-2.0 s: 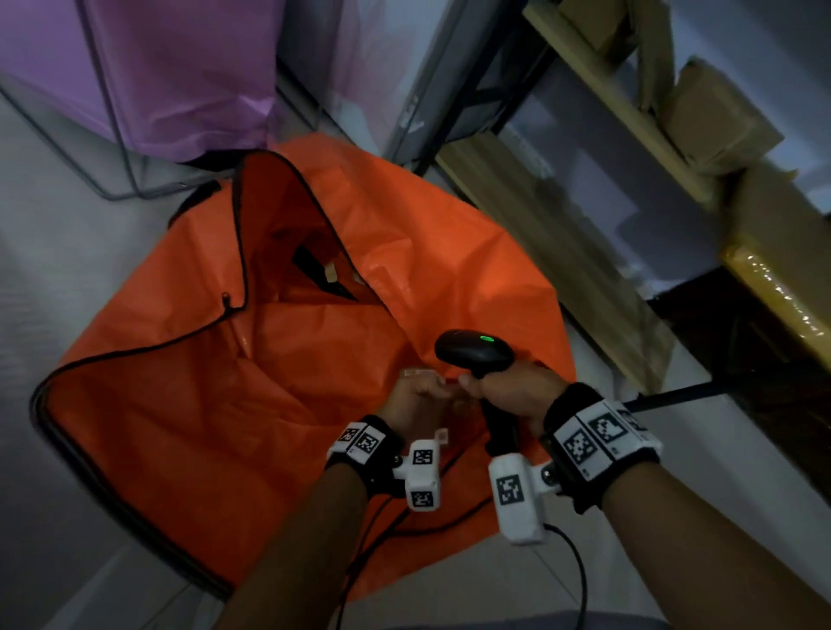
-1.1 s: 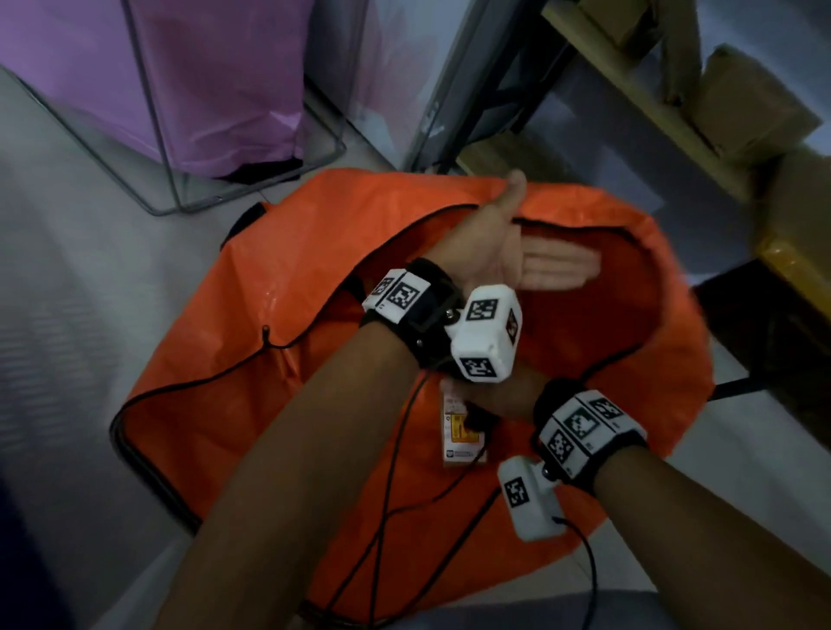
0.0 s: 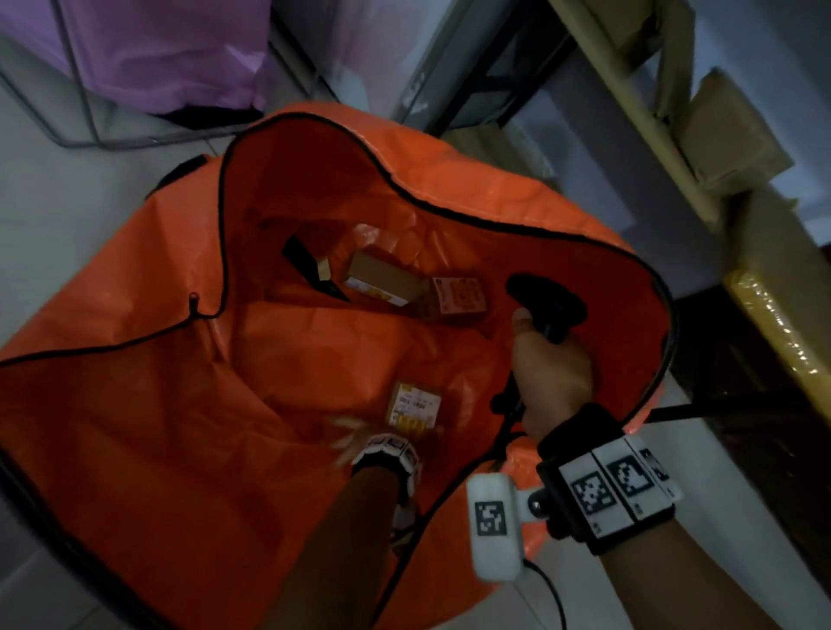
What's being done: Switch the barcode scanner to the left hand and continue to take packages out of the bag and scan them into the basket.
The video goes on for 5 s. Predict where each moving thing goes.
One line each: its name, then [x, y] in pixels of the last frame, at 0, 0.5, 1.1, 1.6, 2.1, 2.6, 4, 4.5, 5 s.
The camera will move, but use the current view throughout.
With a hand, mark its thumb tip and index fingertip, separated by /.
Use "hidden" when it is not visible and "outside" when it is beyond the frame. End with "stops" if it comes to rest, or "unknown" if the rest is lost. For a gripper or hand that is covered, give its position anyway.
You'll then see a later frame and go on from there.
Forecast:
black barcode scanner: [545, 307] [546, 321] [293, 264] hidden hidden hidden outside [193, 320] [162, 292]
large orange zippered bag: [331, 370] [329, 372] [371, 357] stops
small cardboard box with yellow label: [414, 409] [398, 391] hidden hidden hidden hidden hidden hidden hidden
left hand: [444, 445]/[392, 427] [410, 415]/[368, 398] [25, 372]/[27, 366] unknown
right hand: [521, 307]/[513, 331] [523, 324]/[516, 345] [308, 353]/[300, 343] unknown

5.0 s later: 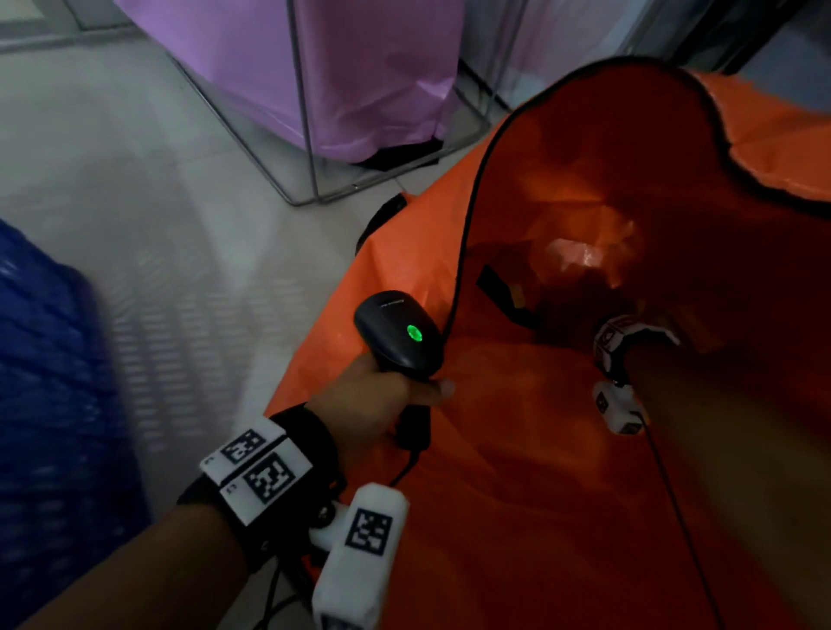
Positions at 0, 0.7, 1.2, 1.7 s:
black barcode scanner: [400, 338] [357, 314] [215, 266] hidden
left hand: [457, 389]/[444, 370] [426, 365]/[412, 347] [375, 346]/[353, 344] unknown
right hand: [535, 319]/[555, 300] [510, 336]/[521, 309] [398, 460]/[398, 366] unknown

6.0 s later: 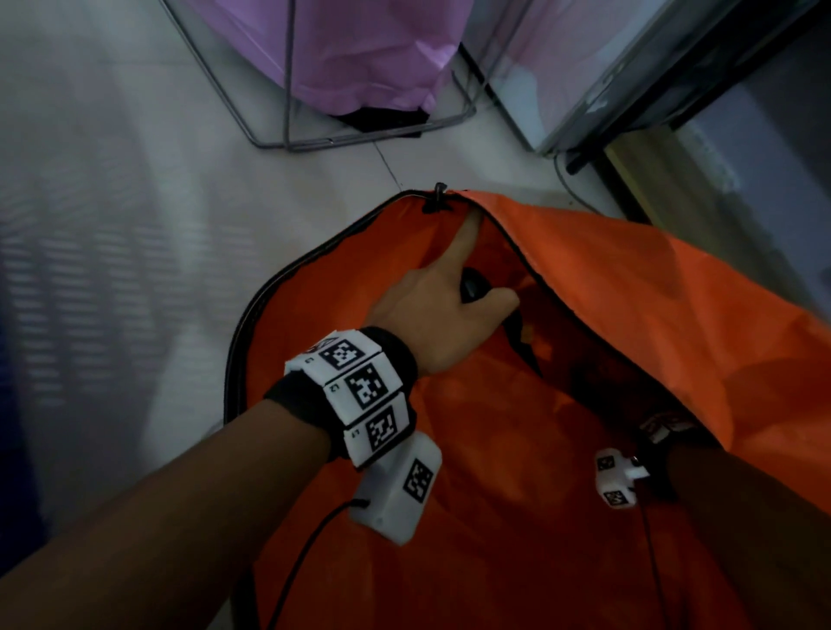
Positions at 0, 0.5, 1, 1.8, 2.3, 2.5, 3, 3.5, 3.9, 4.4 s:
black barcode scanner: [475, 286] [466, 305] [415, 319] hidden hidden hidden hidden hidden hidden hidden
large orange zippered bag: [532, 416] [508, 424] [558, 461] hidden hidden hidden hidden hidden hidden hidden
left hand: [508, 283]/[476, 194] [499, 308]/[479, 247] [428, 274]/[446, 340] unknown

